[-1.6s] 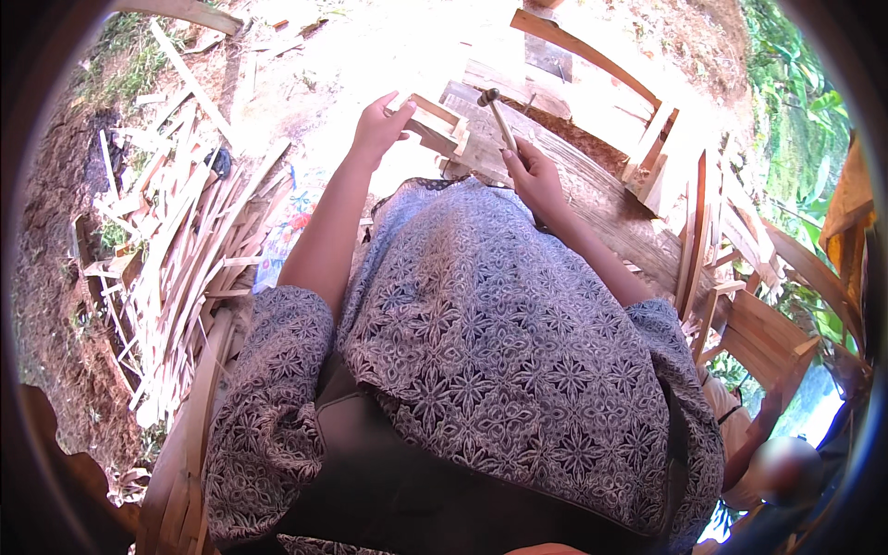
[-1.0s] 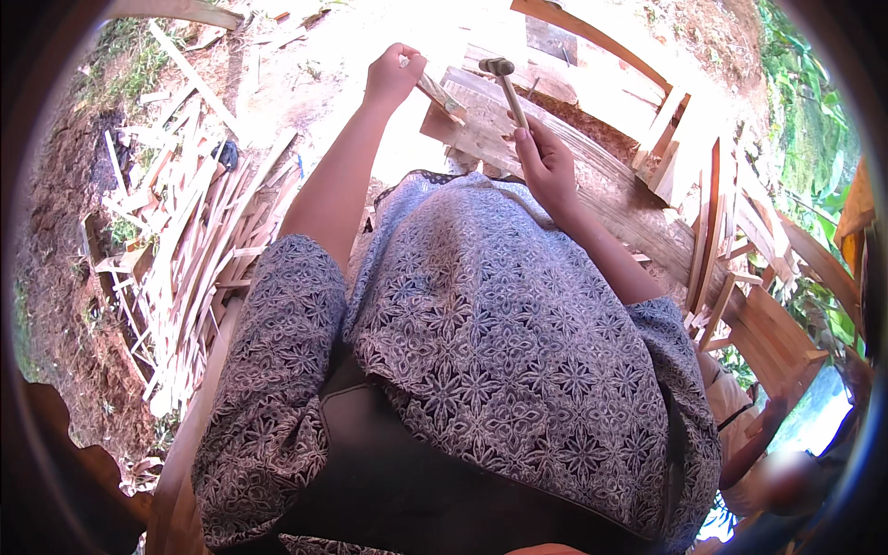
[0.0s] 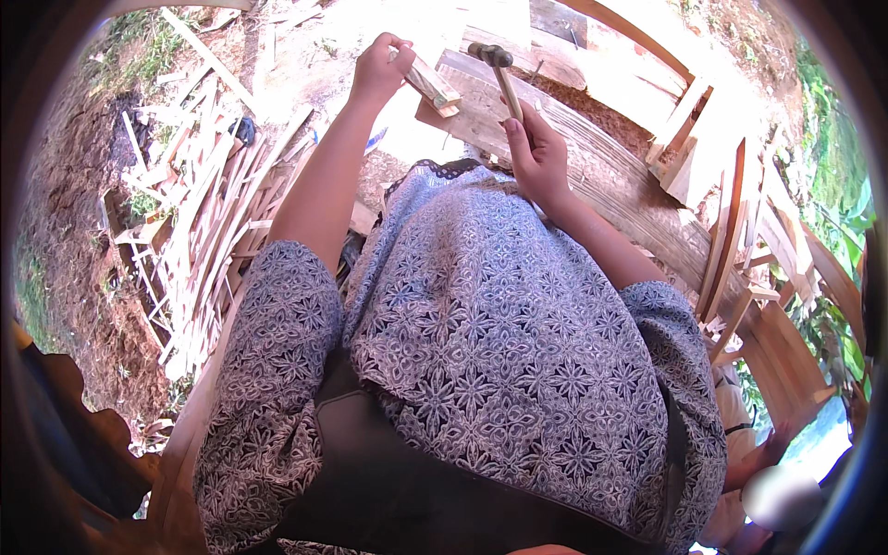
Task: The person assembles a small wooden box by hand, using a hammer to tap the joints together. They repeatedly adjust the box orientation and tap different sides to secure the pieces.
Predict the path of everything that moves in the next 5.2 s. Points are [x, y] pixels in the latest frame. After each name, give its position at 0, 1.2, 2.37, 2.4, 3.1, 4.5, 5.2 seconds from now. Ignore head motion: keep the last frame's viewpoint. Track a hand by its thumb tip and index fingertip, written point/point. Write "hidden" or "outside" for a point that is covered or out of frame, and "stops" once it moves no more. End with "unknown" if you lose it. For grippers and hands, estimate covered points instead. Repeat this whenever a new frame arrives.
small wooden box: [429, 83] [415, 87] [475, 75] [476, 75] [464, 77] [448, 88] [431, 107]
hammer with wooden handle: [506, 87] [479, 107] [549, 90] [552, 88] [543, 101] [531, 108] [493, 104]
left hand: [412, 48]/[405, 49] [390, 56]/[388, 57] [452, 41]/[438, 33] [452, 39]/[439, 32] [443, 39]/[430, 33] [413, 64]/[402, 67] [435, 132]/[386, 87]
right hand: [505, 125]/[504, 106] [492, 133]/[494, 114] [552, 127]/[548, 107] [548, 127]/[546, 109] [529, 129]/[526, 113] [537, 134]/[526, 122] [497, 122]/[488, 120]

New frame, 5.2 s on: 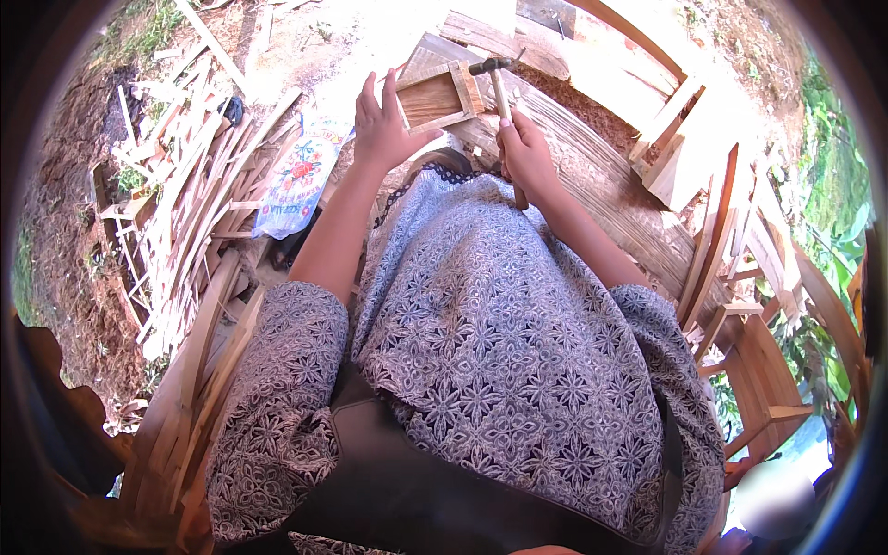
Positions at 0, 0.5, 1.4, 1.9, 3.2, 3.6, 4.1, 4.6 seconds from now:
small wooden box: [436, 97] [471, 95] [510, 101] stops
hammer with wooden handle: [501, 101] [581, 74] [555, 108] [637, 113] [575, 99] [550, 92] [545, 100] [564, 79]
left hand: [437, 123]/[391, 73] [471, 128]/[446, 70] [513, 136]/[488, 76] [513, 141]/[486, 81] [512, 142]/[486, 83] [511, 141]/[486, 82] stops
right hand: [504, 119]/[494, 116] [562, 100]/[552, 92] [555, 121]/[553, 109] [599, 122]/[599, 105] [565, 129]/[578, 107] [557, 122]/[565, 100] [559, 120]/[561, 96] [564, 108]/[564, 80]

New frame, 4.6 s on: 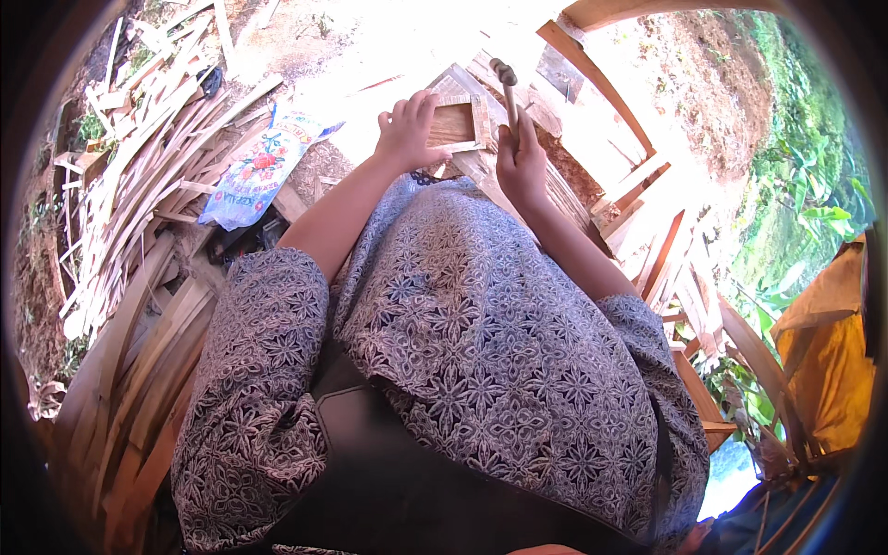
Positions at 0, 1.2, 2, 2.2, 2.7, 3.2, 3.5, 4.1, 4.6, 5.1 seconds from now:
hammer with wooden handle: [511, 105] [541, 98] [535, 98] [495, 113] [505, 131] [502, 163] [519, 162] [549, 168] [519, 184] [481, 147]
left hand: [447, 156]/[436, 95] [419, 128]/[414, 132] [417, 128]/[411, 132] [416, 128]/[410, 133] [412, 137]/[411, 137] [415, 139]/[413, 137] [419, 138]/[416, 136] [429, 141]/[431, 137] [461, 139]/[427, 114] [463, 135]/[431, 86]
right hand: [503, 131]/[510, 107] [530, 126]/[512, 142] [525, 116]/[514, 141] [504, 130]/[502, 154] [512, 148]/[510, 174] [517, 175]/[521, 191] [516, 176]/[521, 192] [550, 186]/[537, 203] [521, 201]/[515, 215] [496, 175]/[491, 155]

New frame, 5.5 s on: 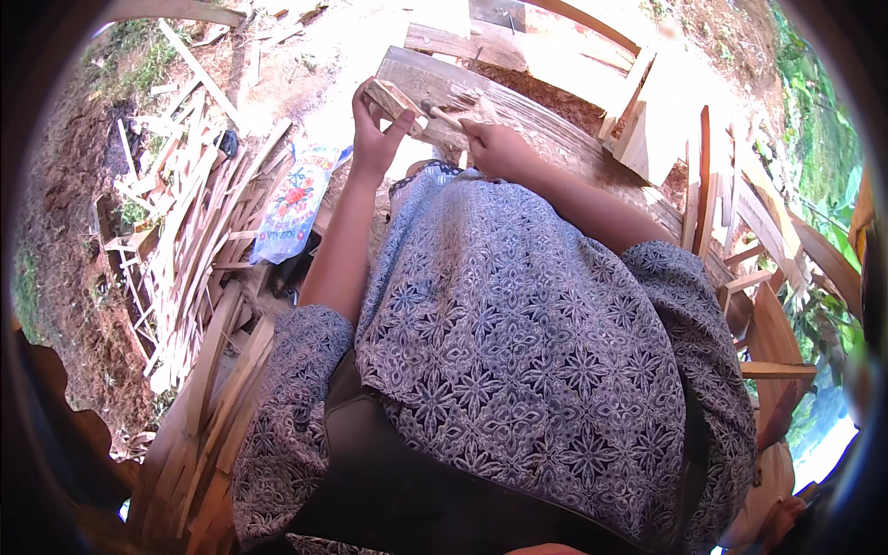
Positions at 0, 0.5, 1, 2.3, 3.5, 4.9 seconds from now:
small wooden box: [395, 105] [395, 110] [397, 112] [389, 108] [371, 125] [422, 101]
hammer with wooden handle: [450, 121] [441, 102] [446, 107] [452, 125] [473, 123] [498, 98]
left hand: [413, 110]/[373, 82] [414, 118]/[372, 86] [418, 120]/[375, 87] [395, 116]/[361, 92] [363, 143]/[346, 120] [435, 134]/[409, 65]
right hand: [466, 134]/[456, 119] [470, 131]/[456, 112] [471, 137]/[460, 118] [466, 142]/[455, 121] [487, 144]/[480, 122] [487, 124]/[487, 111]

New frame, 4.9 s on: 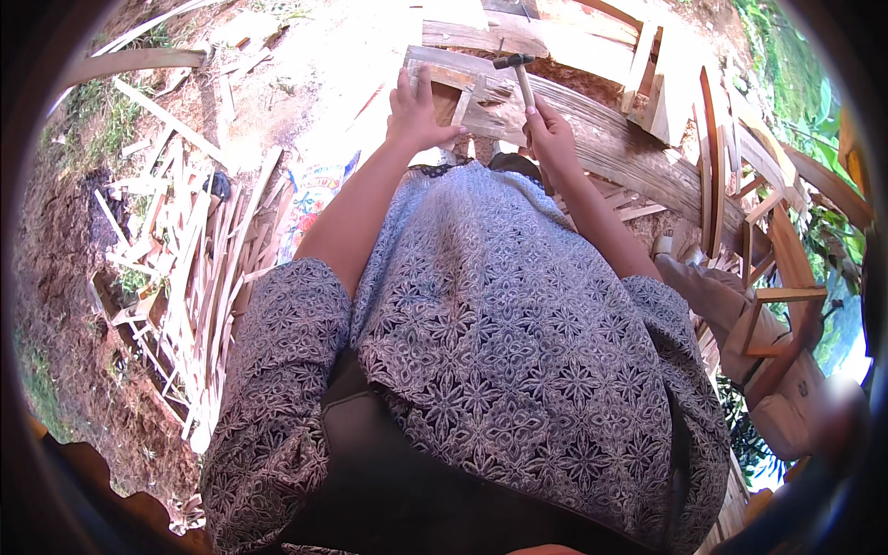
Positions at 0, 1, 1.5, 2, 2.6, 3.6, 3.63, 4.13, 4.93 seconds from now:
hammer with wooden handle: [524, 87] [513, 113] [507, 122] [505, 120] [508, 121] [547, 103] [552, 111] [504, 107] [526, 86]
right hand: [521, 115]/[514, 101] [525, 130]/[528, 115] [517, 138]/[520, 122] [508, 140]/[509, 126] [508, 138]/[513, 125] [527, 126]/[515, 116] [521, 127]/[510, 118] [509, 127]/[501, 126] [518, 107]/[511, 115]

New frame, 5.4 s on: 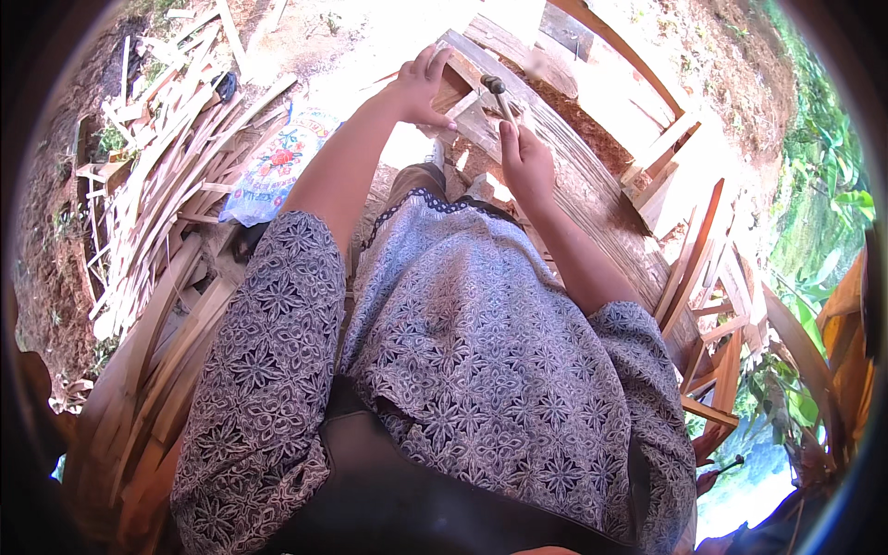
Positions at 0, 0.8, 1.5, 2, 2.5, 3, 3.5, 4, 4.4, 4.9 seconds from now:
small wooden box: [451, 87] [455, 86] [457, 86] [445, 95] [518, 179] [578, 218] [564, 251] [534, 245] [527, 248] [522, 226]
hammer with wooden handle: [504, 107] [507, 114] [516, 118] [569, 179] [639, 170] [665, 204] [668, 224] [647, 201] [640, 196] [632, 185]
left hand: [452, 122]/[451, 47] [452, 122]/[452, 47] [455, 126]/[452, 49] [447, 126]/[435, 65] [470, 243]/[511, 136] [561, 252]/[550, 228] [565, 251]/[555, 248] [536, 238]/[534, 236] [528, 227]/[531, 234] [530, 239]/[535, 205]
right hand: [504, 128]/[508, 148] [507, 134]/[514, 158] [520, 131]/[517, 161] [570, 185]/[554, 210] [611, 182]/[596, 151] [592, 249]/[612, 186] [600, 263]/[619, 204] [577, 254]/[591, 185] [564, 257]/[585, 181] [590, 201]/[587, 171]

